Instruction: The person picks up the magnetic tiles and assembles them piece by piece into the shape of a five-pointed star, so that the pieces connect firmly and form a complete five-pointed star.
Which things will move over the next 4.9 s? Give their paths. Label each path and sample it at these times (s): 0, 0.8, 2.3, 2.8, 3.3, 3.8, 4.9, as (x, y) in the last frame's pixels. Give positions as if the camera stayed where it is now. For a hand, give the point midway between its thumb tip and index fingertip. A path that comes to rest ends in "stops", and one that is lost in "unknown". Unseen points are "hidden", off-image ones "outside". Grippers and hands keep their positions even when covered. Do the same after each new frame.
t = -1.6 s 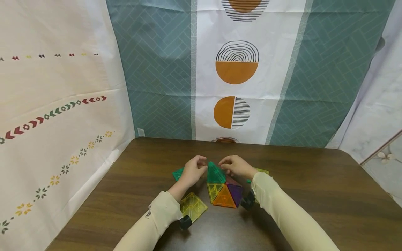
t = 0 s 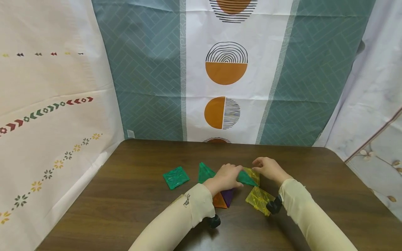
green and yellow magnetic tile pair: (249, 177) (253, 175) (252, 170) (247, 164) (237, 167) (232, 172) (228, 176)
left hand: (242, 179) (246, 174) (242, 161) (236, 154) (230, 157) (228, 163) (228, 169)
right hand: (251, 168) (255, 173) (256, 164) (253, 160) (244, 167) (238, 174) (233, 180)

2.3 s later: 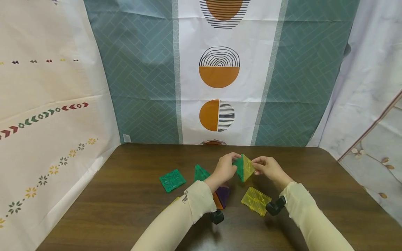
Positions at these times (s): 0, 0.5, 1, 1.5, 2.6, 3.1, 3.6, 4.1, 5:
green and yellow magnetic tile pair: (243, 168) (239, 163) (229, 166) (225, 172) (222, 176) stops
left hand: (236, 162) (230, 155) (225, 158) (223, 164) (223, 170) (222, 164) (228, 162) (238, 177) (247, 203)
right hand: (250, 165) (248, 161) (238, 168) (234, 175) (229, 181) (233, 174) (237, 169) (245, 175) (261, 192)

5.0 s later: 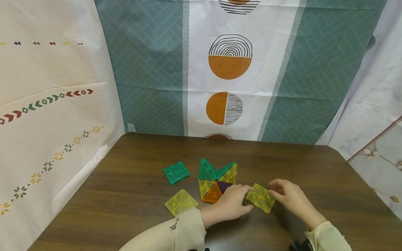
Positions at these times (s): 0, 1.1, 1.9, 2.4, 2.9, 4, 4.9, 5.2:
yellow magnetic tile pair: (261, 198) (263, 200) (261, 194) (256, 191) (245, 190) (239, 199) (238, 196) (238, 196)
left hand: (252, 201) (254, 199) (247, 191) (244, 188) (240, 194) (236, 201) (231, 197) (230, 195)
right hand: (267, 190) (271, 199) (271, 188) (263, 183) (253, 183) (241, 191) (235, 185) (234, 184)

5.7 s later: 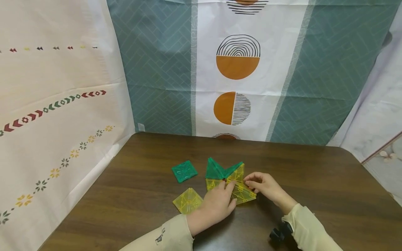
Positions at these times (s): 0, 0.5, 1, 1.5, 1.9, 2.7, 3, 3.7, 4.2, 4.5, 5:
yellow magnetic tile pair: (188, 202) (188, 202) (188, 202) (188, 202) (188, 206) (189, 207) (193, 205) (201, 199) (213, 196) (217, 196) (219, 196)
left hand: (234, 192) (225, 190) (207, 196) (190, 204) (187, 207) (190, 207) (191, 208) (198, 205) (209, 201) (213, 199) (215, 199)
right hand: (243, 182) (246, 178) (236, 182) (215, 195) (204, 198) (199, 205) (201, 206) (212, 197) (225, 196) stops

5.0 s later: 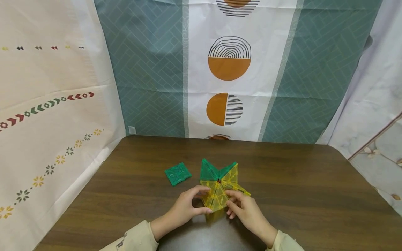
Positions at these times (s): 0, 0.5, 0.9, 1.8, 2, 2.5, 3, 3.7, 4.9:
left hand: (210, 201) (212, 202) (213, 203) (213, 202) (213, 203) (202, 190) (183, 176) (176, 174) (176, 175)
right hand: (222, 198) (221, 199) (222, 200) (221, 204) (220, 204) (220, 196) (206, 176) (186, 165) (184, 171)

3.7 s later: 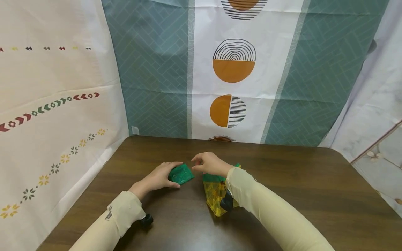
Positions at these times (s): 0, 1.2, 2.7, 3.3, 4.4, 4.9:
green magnetic tile pair: (182, 174) (182, 173) (194, 176) (200, 181) (204, 189) (204, 191)
left hand: (180, 175) (179, 175) (183, 175) (187, 184) (194, 198) (194, 196)
right hand: (190, 166) (188, 172) (196, 165) (196, 169) (192, 183) (192, 185)

